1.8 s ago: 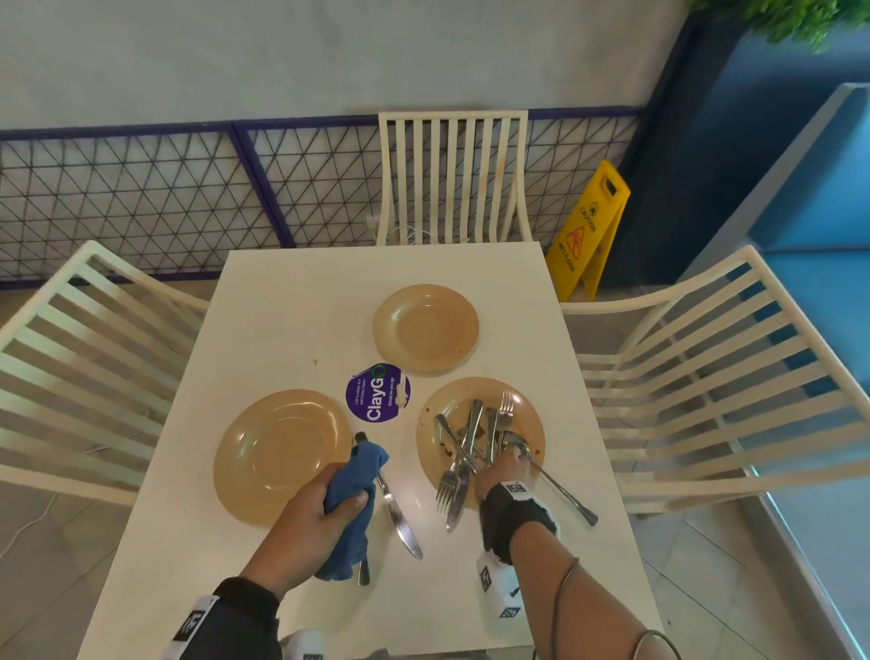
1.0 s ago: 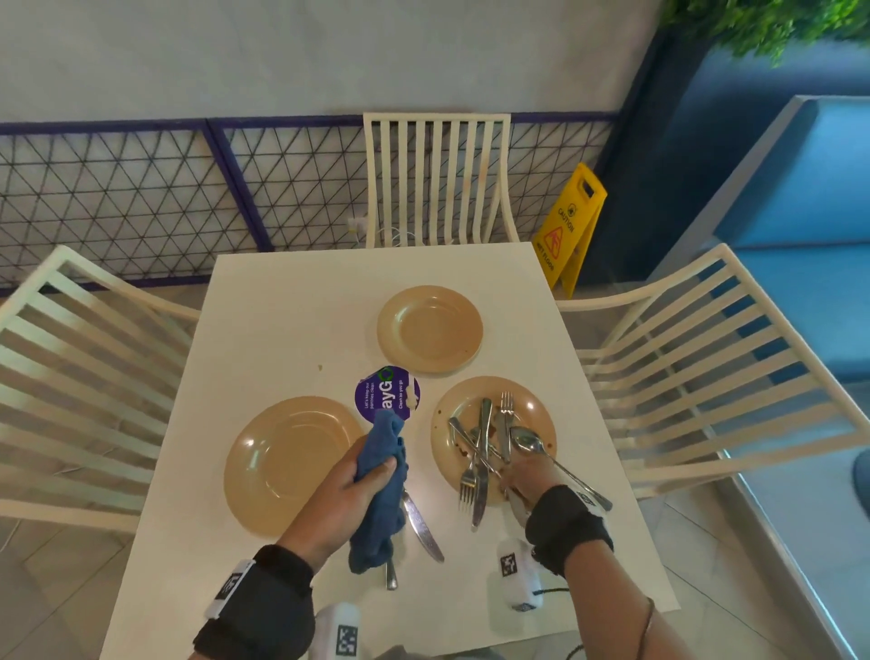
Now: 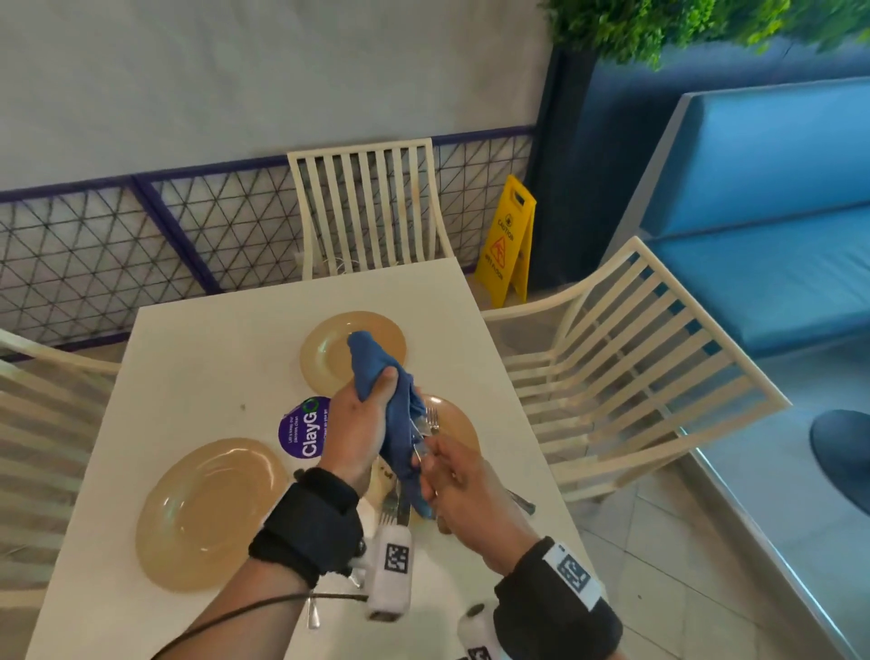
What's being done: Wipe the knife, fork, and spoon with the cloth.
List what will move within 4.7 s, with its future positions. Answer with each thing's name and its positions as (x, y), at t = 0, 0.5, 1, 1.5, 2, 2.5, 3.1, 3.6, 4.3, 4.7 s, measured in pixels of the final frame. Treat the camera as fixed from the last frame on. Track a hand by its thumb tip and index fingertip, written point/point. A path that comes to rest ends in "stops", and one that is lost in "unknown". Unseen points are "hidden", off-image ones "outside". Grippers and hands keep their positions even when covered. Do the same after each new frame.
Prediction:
blue cloth: (391, 415) (372, 394) (388, 444) (332, 467) (295, 491) (246, 507) (131, 608) (134, 610) (259, 538) (331, 465)
steel table knife: (415, 438) (407, 429) (382, 495) (321, 494) (323, 434) (261, 464) (314, 540) stops
steel fork: (431, 439) (431, 439) (431, 439) (431, 439) (431, 439) (431, 439) (431, 439) (431, 439) (437, 451) (411, 440)
left hand: (392, 372)/(407, 387) (375, 371)/(391, 381) (406, 447)/(403, 455) (356, 458)/(346, 477) (314, 483)/(305, 499) (268, 482)/(262, 506) (154, 585)/(158, 588) (156, 587)/(159, 596) (280, 514)/(282, 498) (333, 446)/(340, 436)
right hand: (428, 457)/(416, 470) (423, 455)/(414, 469) (401, 389)/(385, 397) (329, 409)/(327, 413) (374, 342)/(354, 357) (306, 372)/(290, 393) (309, 459)/(306, 468) (319, 465)/(319, 463) (432, 493)/(438, 490) (421, 472)/(416, 486)

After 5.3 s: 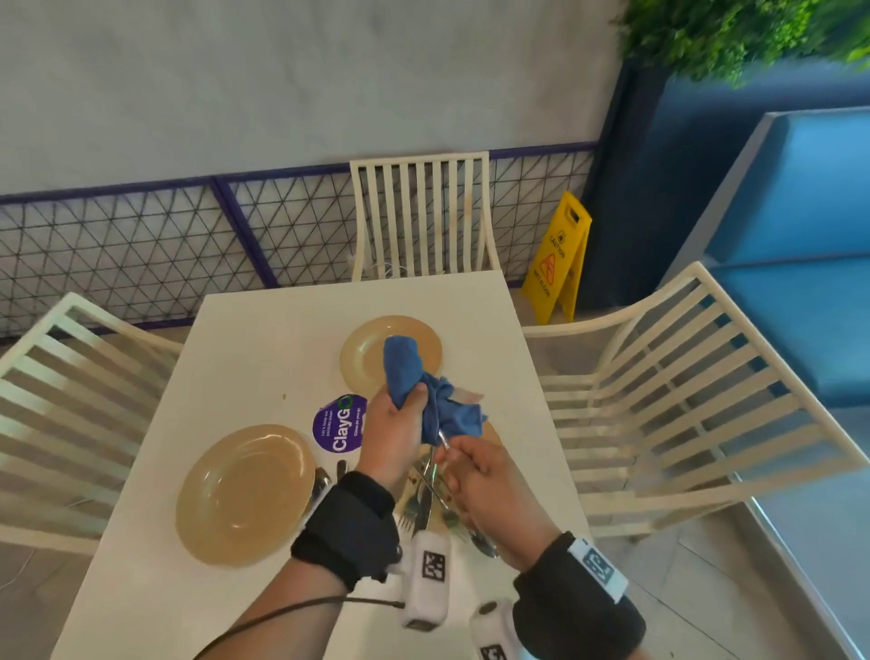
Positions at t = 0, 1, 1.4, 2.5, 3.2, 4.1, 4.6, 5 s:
blue cloth: (426, 395) (377, 413) (371, 461) (322, 516) (218, 547) (338, 482) (387, 412) (375, 412)
steel fork: (438, 429) (368, 415) (354, 470) (357, 434) (344, 536) (340, 526) stops
steel fork: (420, 481) (420, 481) (420, 481) (420, 481) (420, 481) (404, 454) (413, 478) (420, 490)
left hand: (419, 383)/(428, 381) (380, 410)/(395, 403) (377, 452)/(383, 460) (328, 509)/(321, 522) (228, 540)/(236, 523) (337, 493)/(344, 462) (394, 406)/(407, 407) (383, 404)/(391, 406)
right hand: (451, 452)/(439, 475) (394, 467)/(380, 487) (384, 394)/(378, 413) (406, 389)/(395, 394) (371, 496)/(365, 489) (415, 473)/(413, 481) (410, 482)/(416, 491) (421, 496)/(423, 506)

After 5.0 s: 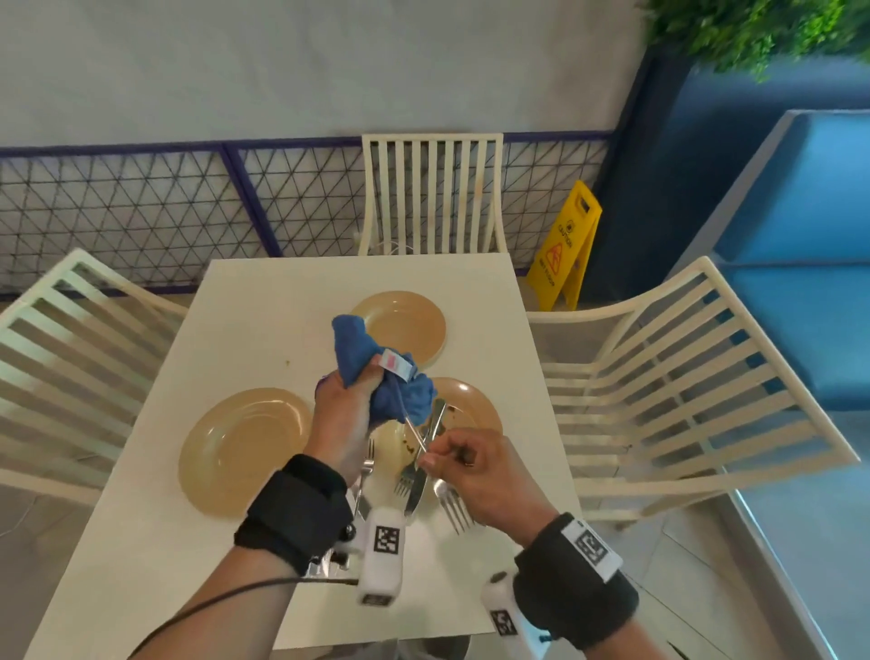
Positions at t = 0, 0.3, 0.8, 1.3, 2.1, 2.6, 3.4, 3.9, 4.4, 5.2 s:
blue cloth: (381, 374) (393, 414) (418, 462) (423, 459) (306, 480) (240, 481) (280, 479) (374, 428) (424, 397) (416, 376)
steel fork: (423, 446) (404, 434) (429, 415) (440, 397) (381, 408) (320, 499) (329, 495) hidden hidden hidden
steel table knife: (426, 456) (426, 456) (426, 456) (426, 456) (426, 456) (426, 456) (416, 450) (439, 422) (456, 414) (450, 408)
left hand: (389, 367)/(396, 370) (403, 413)/(411, 409) (415, 474)/(419, 475) (429, 454)/(422, 468) (310, 477)/(319, 466) (233, 490)/(244, 480) (282, 475)/(278, 430) (359, 417)/(368, 389) (423, 363)/(431, 373) (405, 340)/(417, 349)
right hand: (421, 456)/(423, 465) (427, 437)/(426, 446) (464, 343)/(443, 353) (489, 329)/(471, 337) (429, 360)/(418, 367) (352, 449)/(345, 449) (410, 462)/(415, 478) (443, 440)/(436, 447) (462, 436)/(456, 438) (461, 422)/(457, 432)

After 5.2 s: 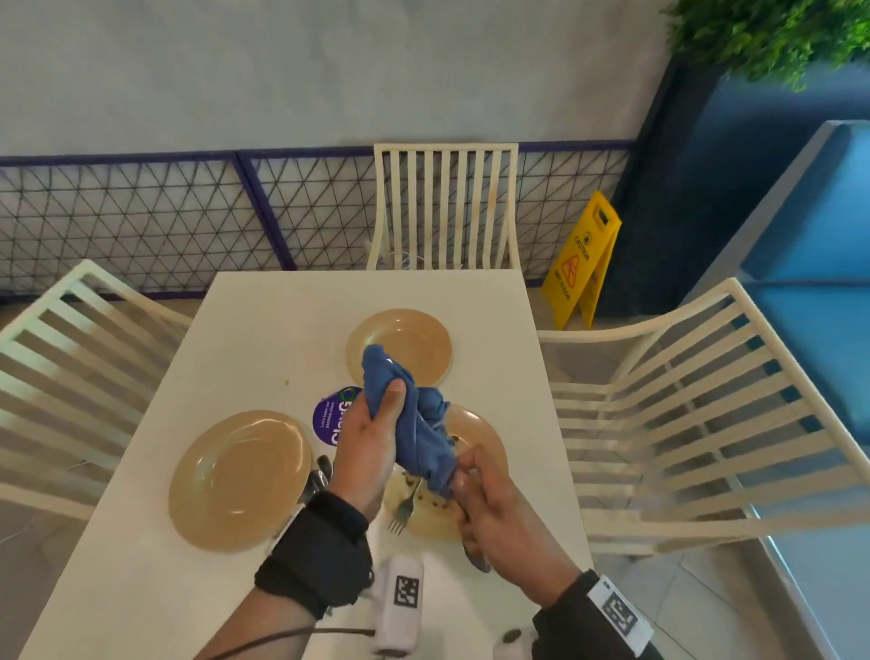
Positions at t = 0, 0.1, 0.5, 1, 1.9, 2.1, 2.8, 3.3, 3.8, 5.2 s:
blue cloth: (411, 419) (392, 405) (386, 405) (424, 456) (444, 496) (453, 492) (441, 493) (317, 507) (249, 496) (352, 486)
steel table knife: (442, 469) (431, 462) (414, 450) (416, 468) (477, 427) (480, 438) (484, 427) (424, 457) (343, 525) hidden
steel fork: (408, 501) (408, 501) (408, 501) (408, 501) (408, 501) (408, 501) (408, 501) (408, 501) (408, 501) (409, 460)
left hand: (400, 380)/(413, 388) (376, 366)/(387, 372) (375, 372)/(388, 376) (435, 424)/(435, 430) (465, 475)/(461, 473) (477, 462)/(466, 472) (466, 470)/(452, 482) (342, 482)/(336, 488) (265, 465)/(263, 468) (347, 451)/(352, 431)
right hand: (458, 474)/(453, 486) (450, 474)/(449, 489) (434, 463)/(432, 472) (466, 417)/(452, 415) (499, 369)/(493, 375) (496, 380)/(488, 388) (517, 375)/(513, 383) (461, 391)/(453, 402) (354, 467)/(355, 477) (411, 484)/(408, 493)

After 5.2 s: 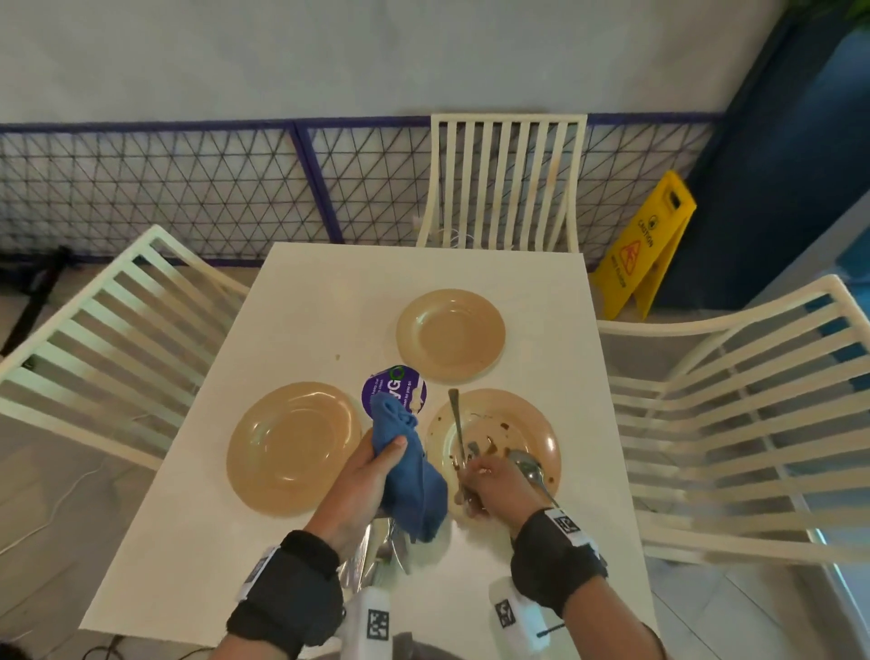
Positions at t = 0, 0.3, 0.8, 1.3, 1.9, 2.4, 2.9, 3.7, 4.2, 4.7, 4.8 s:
blue cloth: (408, 469) (463, 451) (459, 407) (437, 379) (496, 444) (485, 456) (477, 455) (404, 425) (347, 444) (335, 445) (344, 449)
steel fork: (461, 446) (463, 433) (478, 456) (470, 442) (487, 463) (520, 416) (536, 408) (502, 461) (422, 527) (416, 563) (416, 563)
left hand: (404, 434)/(409, 415) (469, 430)/(477, 425) (457, 381)/(468, 389) (433, 351)/(440, 361) (511, 437)/(509, 443) (497, 446)/(492, 446) (499, 436)/(483, 456) (422, 408)/(416, 407) (358, 420)/(356, 417) (347, 423)/(344, 421) (355, 428)/(354, 424)
right hand: (461, 471)/(457, 480) (483, 461)/(472, 479) (483, 461)/(479, 484) (483, 464)/(473, 480) (534, 384)/(514, 395) (562, 355)/(554, 365) (600, 353)/(591, 358) (549, 398)/(542, 406) (417, 465)/(417, 467) (469, 465)/(459, 464) (506, 491)/(504, 495)

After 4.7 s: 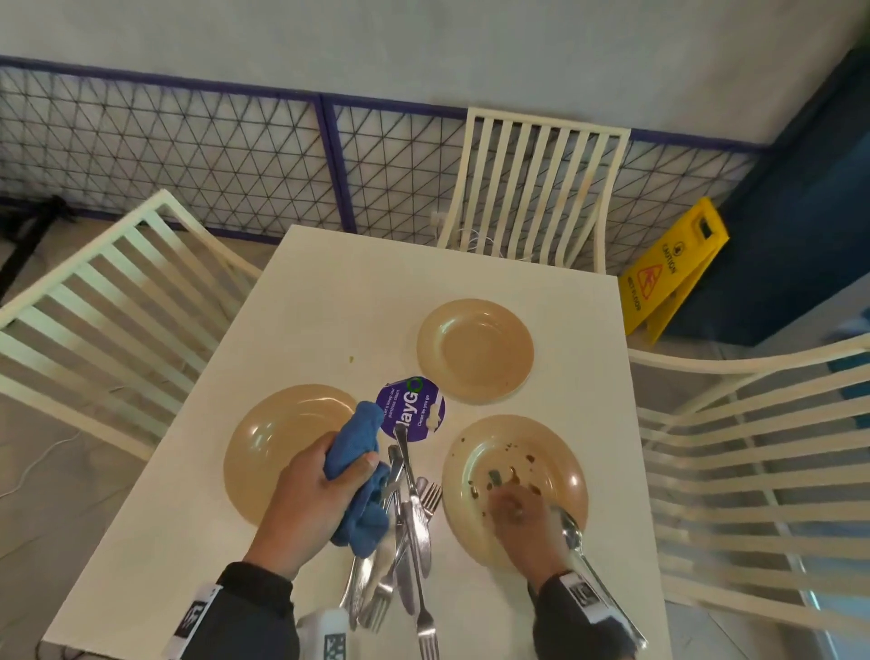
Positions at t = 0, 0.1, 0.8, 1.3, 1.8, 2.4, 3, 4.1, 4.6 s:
blue cloth: (359, 476) (369, 482) (457, 524) (499, 527) (502, 479) (516, 495) (535, 556) (525, 594) (478, 555)
steel spoon: (522, 545) (522, 545) (519, 538) (511, 483) (498, 502) (503, 460) (570, 495) (548, 505) (512, 494)
left hand: (375, 452)/(371, 448) (384, 459)/(382, 453) (465, 500)/(468, 477) (504, 502)/(510, 494) (506, 436)/(521, 464) (534, 477)/(538, 487) (563, 572)/(544, 573) (568, 582)/(532, 589) (530, 545)/(493, 560)
right hand: (495, 503)/(484, 501) (533, 537)/(530, 540) (537, 602)/(540, 607) (543, 562)/(536, 555) (538, 582)/(534, 575) (544, 556)/(539, 546) (609, 443)/(589, 449) (582, 452)/(566, 465) (545, 449)/(529, 459)

